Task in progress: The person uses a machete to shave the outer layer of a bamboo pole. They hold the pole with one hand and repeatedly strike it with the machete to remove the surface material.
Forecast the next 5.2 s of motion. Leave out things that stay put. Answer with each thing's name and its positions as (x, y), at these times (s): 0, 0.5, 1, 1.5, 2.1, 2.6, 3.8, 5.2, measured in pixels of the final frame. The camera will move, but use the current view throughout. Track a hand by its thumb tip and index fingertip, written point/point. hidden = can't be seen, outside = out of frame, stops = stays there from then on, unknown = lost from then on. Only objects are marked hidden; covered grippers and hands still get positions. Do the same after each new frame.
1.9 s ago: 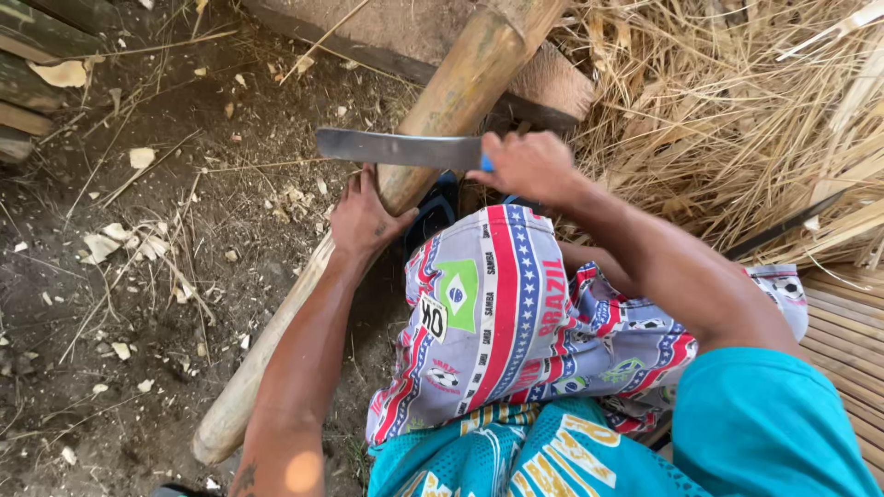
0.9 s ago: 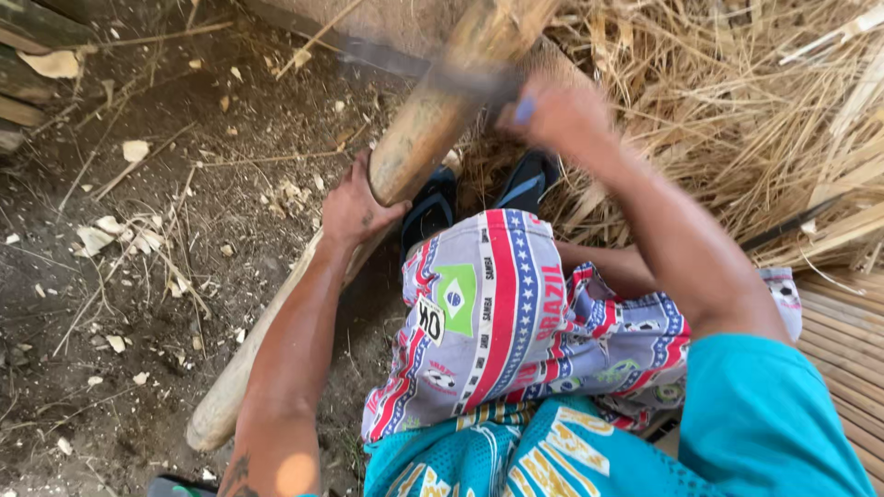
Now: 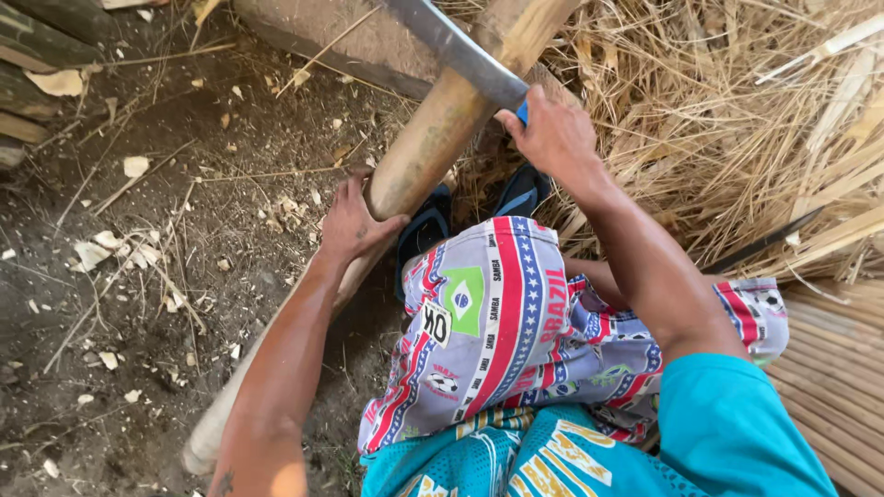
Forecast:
blue-handled machete: (477, 65) (501, 48) (602, 15) (482, 57) (529, 48) (437, 109) (417, 124) (575, 27)
right hand: (498, 106)/(537, 100) (504, 101)/(543, 101) (584, 30)/(608, 44) (497, 99)/(541, 89) (534, 93)/(569, 86) (479, 123)/(516, 116) (460, 148)/(502, 131) (571, 56)/(601, 62)

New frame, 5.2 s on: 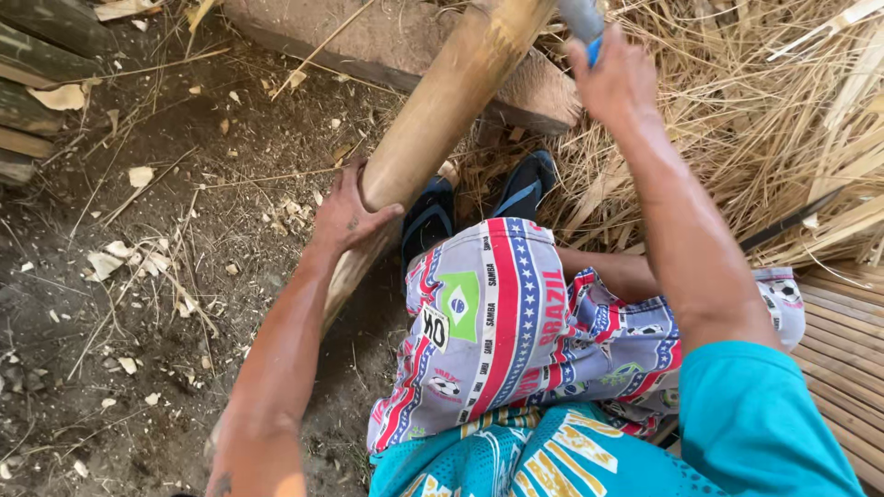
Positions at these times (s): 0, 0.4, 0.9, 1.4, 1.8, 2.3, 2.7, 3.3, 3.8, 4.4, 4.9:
blue-handled machete: (579, 14) (535, 28) (478, 41) (500, 27) (496, 35) (452, 93) (413, 144) (578, 31) (515, 28) (554, 32) (586, 20)
thick bamboo pole: (385, 185) (384, 179) (383, 182) (384, 184) (381, 176) (382, 184) (389, 180) (400, 186) (399, 171) (355, 200) (355, 172)
left hand: (401, 217)/(359, 158) (404, 212)/(354, 151) (402, 211)/(348, 155) (404, 212)/(353, 158) (400, 204)/(350, 147) (401, 207)/(349, 153) (404, 213)/(357, 146) (413, 213)/(361, 154) (419, 204)/(368, 147) (437, 187)/(393, 109) (439, 147)/(408, 48)
right hand: (575, 44)/(606, 49) (533, 81)/(567, 66) (486, 103)/(522, 94) (506, 80)/(543, 69) (495, 91)/(529, 82) (597, 2)/(610, 4) (466, 171)/(493, 146) (553, 44)/(585, 36) (525, 73)/(561, 66) (561, 92)/(590, 77) (582, 72)/(613, 57)

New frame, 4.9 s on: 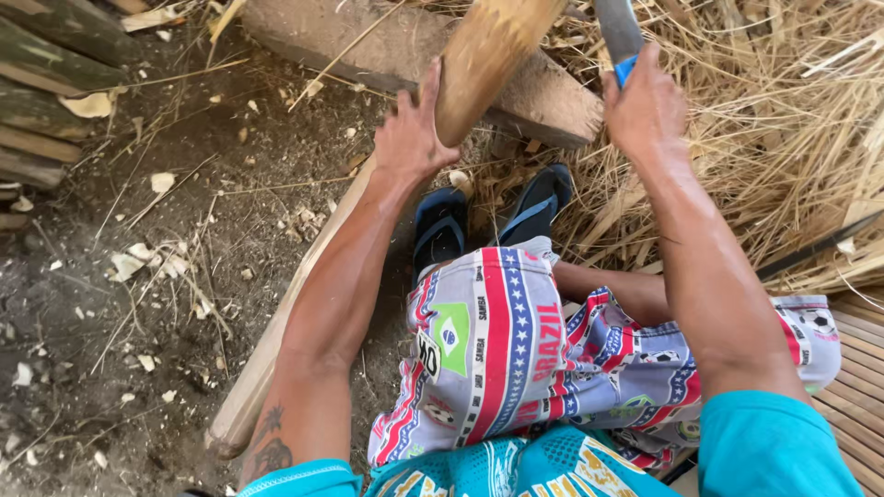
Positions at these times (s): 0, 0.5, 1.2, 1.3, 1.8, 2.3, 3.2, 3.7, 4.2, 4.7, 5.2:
blue-handled machete: (617, 25) (537, 47) (557, 51) (501, 81) (495, 138) (669, 26) (716, 12) (554, 37) (560, 12) (538, 18) (460, 126)
thick bamboo pole: (370, 179) (368, 251) (397, 244) (398, 245) (400, 248) (398, 250) (379, 231) (378, 234) (379, 233) (356, 227) (348, 233)
left hand: (456, 155)/(427, 54) (418, 225)/(374, 137) (458, 213)/(425, 140) (459, 207)/(427, 141) (460, 205)/(424, 144) (465, 200)/(426, 135) (473, 212)/(438, 143) (437, 193)/(392, 123) (436, 185)/(397, 116) (438, 196)/(397, 127) (441, 197)/(391, 132)
right hand: (611, 80)/(645, 65) (566, 127)/(592, 109) (576, 117)/(601, 104) (544, 136)/(569, 125) (617, 86)/(619, 113) (675, 48)/(693, 24) (707, 35)/(719, 24) (580, 92)/(595, 85) (585, 58)/(579, 63) (601, 67)/(599, 58) (543, 118)/(541, 113)

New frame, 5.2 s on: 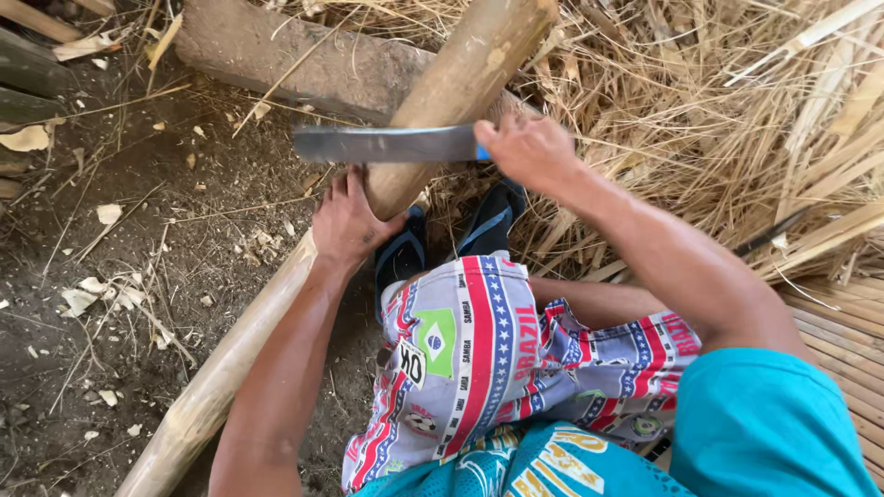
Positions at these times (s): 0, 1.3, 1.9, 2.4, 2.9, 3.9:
blue-handled machete: (421, 144) (447, 115) (528, 5) outside (537, 33) (500, 20)
thick bamboo pole: (312, 257) (315, 251) (325, 245) (328, 247) (303, 240) (308, 243)
left hand: (406, 215)/(351, 153) (414, 209)/(358, 154) (416, 216)/(368, 162) (424, 213)/(372, 161) (396, 212)/(349, 136) (404, 208)/(354, 142)
right hand: (501, 133)/(499, 128) (543, 99)/(546, 101) (572, 75)/(572, 63) (638, 35)/(650, 32) (567, 104)/(586, 89) (551, 74)/(552, 59)

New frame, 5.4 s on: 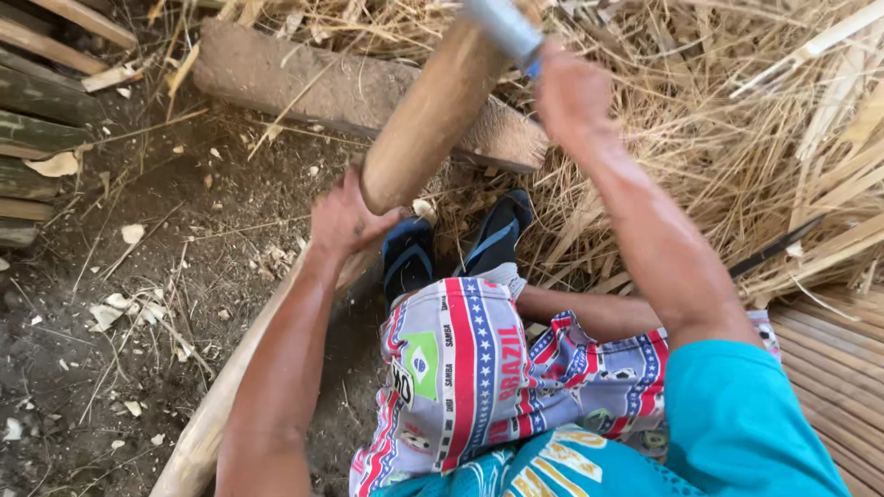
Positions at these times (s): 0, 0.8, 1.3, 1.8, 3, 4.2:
blue-handled machete: (506, 28) (511, 35) (477, 68) (454, 132) (482, 55) (492, 55)
thick bamboo pole: (345, 269) (345, 269) (334, 272) (327, 269) (344, 284) (319, 270)
left hand: (402, 218)/(355, 157) (403, 217)/(356, 159) (421, 236)/(377, 176) (421, 231)/(371, 172) (400, 232)/(354, 173) (410, 230)/(356, 171)
right hand: (552, 68)/(554, 69) (562, 93)/(569, 77) (539, 124)/(539, 115) (538, 128)/(541, 129) (525, 88)/(533, 90) (546, 81)/(543, 103)

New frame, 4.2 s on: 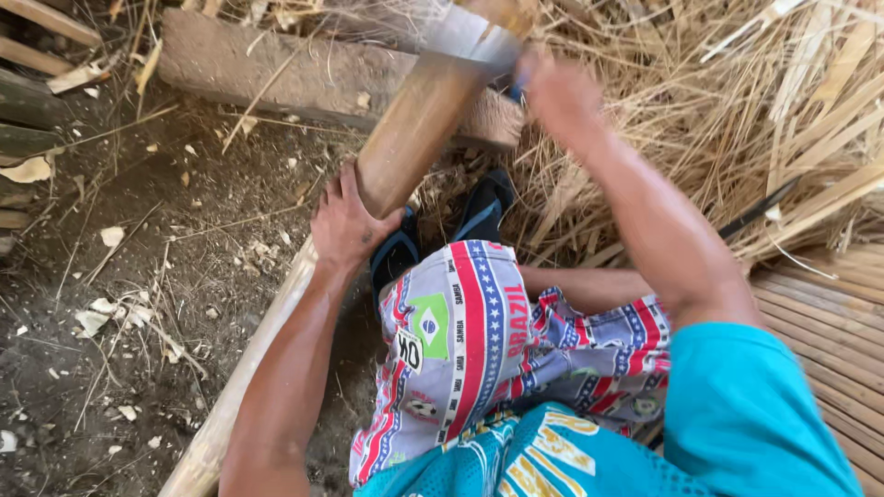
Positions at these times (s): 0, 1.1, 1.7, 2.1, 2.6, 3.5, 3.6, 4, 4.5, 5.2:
blue-handled machete: (477, 41) (438, 132) (480, 40) (418, 127) (575, 9) outside (517, 12) (471, 27) (526, 11) outside
thick bamboo pole: (312, 262) (322, 270) (340, 262) (345, 261) (346, 263) (320, 257) (317, 258) (318, 261) (344, 263) (314, 262)
left hand: (402, 220)/(346, 161) (412, 221)/(350, 167) (395, 210)/(368, 159) (392, 210)/(351, 153) (396, 211)/(355, 155) (409, 215)/(354, 158) (407, 218)/(352, 160) (409, 216)/(353, 161) (400, 213)/(358, 153) (401, 220)/(349, 159)
right hand: (531, 65)/(529, 88) (522, 122)/(514, 109) (545, 97)/(548, 84) (499, 107)/(498, 110) (578, 25)/outside (589, 15)/outside (564, 58)/(569, 49) (535, 73)/(540, 72) (583, 82)/(586, 65) (570, 30)/(570, 2)

